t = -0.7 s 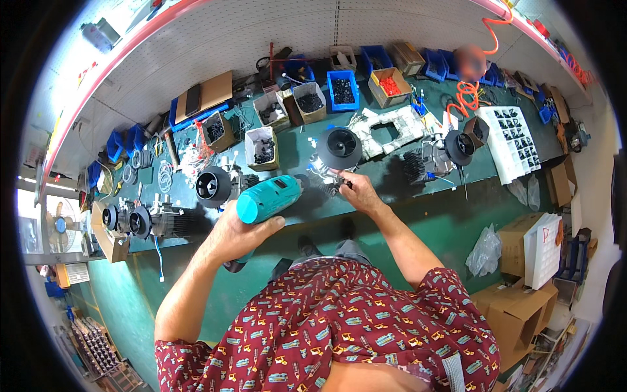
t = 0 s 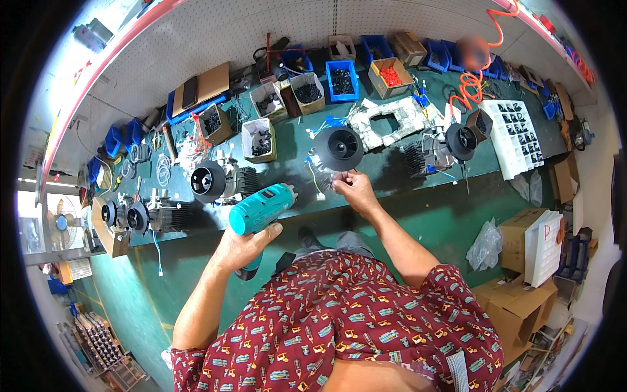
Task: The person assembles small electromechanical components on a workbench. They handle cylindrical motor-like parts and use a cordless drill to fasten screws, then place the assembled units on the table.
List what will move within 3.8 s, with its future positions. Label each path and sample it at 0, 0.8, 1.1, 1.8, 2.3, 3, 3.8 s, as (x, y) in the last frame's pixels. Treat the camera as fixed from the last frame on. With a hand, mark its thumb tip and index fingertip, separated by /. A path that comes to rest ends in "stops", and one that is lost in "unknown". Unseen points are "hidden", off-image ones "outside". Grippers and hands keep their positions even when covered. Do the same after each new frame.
teal cordless drill: (261, 211) (257, 211) (255, 210) (245, 216) (238, 228) (234, 234) (240, 229)
motor assembly with black round fan housing: (337, 155) (337, 155) (336, 155) (332, 156) (328, 159) (318, 162) (323, 156)
left hand: (279, 229)/(282, 202) (275, 229)/(276, 205) (275, 225)/(273, 217) (263, 231)/(263, 224) (258, 243)/(255, 234) (255, 245)/(250, 239) (260, 244)/(258, 232)
right hand: (336, 183)/(334, 180) (336, 181)/(333, 177) (338, 183)/(337, 176) (369, 137)/(370, 135) (337, 128)/(333, 127) (325, 137)/(320, 134) (327, 148)/(335, 140)

